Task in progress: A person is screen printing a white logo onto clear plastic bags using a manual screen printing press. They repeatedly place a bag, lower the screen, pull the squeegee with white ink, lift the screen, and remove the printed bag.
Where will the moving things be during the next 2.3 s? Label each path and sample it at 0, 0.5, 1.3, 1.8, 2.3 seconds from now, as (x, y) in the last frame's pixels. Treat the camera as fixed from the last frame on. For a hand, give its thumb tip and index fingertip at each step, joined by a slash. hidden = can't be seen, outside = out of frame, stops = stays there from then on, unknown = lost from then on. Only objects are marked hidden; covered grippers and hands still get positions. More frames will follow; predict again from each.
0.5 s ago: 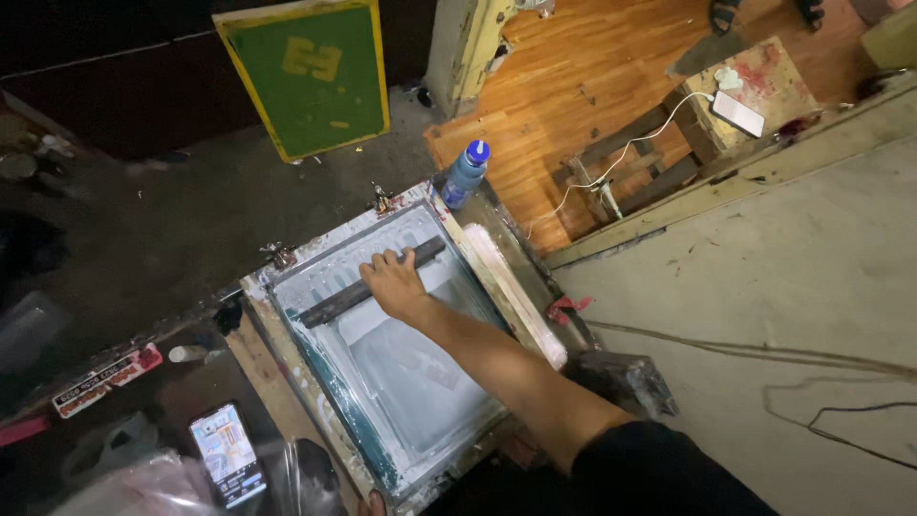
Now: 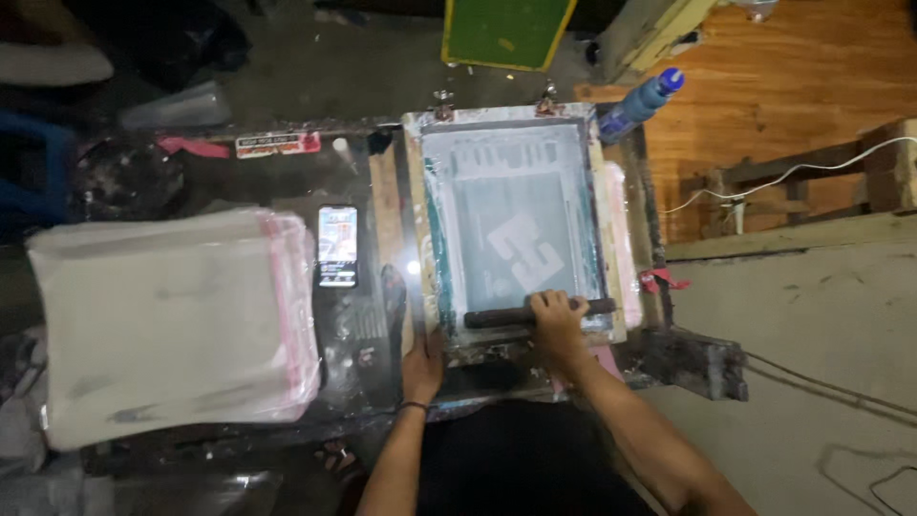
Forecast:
dark squeegee: (539, 311) (532, 188) (618, 218) hidden hidden
wooden screen printing frame with white ink: (510, 229) (521, 224) (546, 177) (532, 147) (519, 118)
clear plastic bag with printed logo: hidden hidden (532, 302) (560, 219) (447, 280)
left hand: (433, 329)/(435, 348) (439, 333)/(435, 344) (449, 286)/(441, 282) (455, 223)/(460, 202) (324, 308)/(321, 293)
right hand: (527, 319)/(534, 306) (530, 195)/(526, 185) (625, 191)/(636, 184) unknown

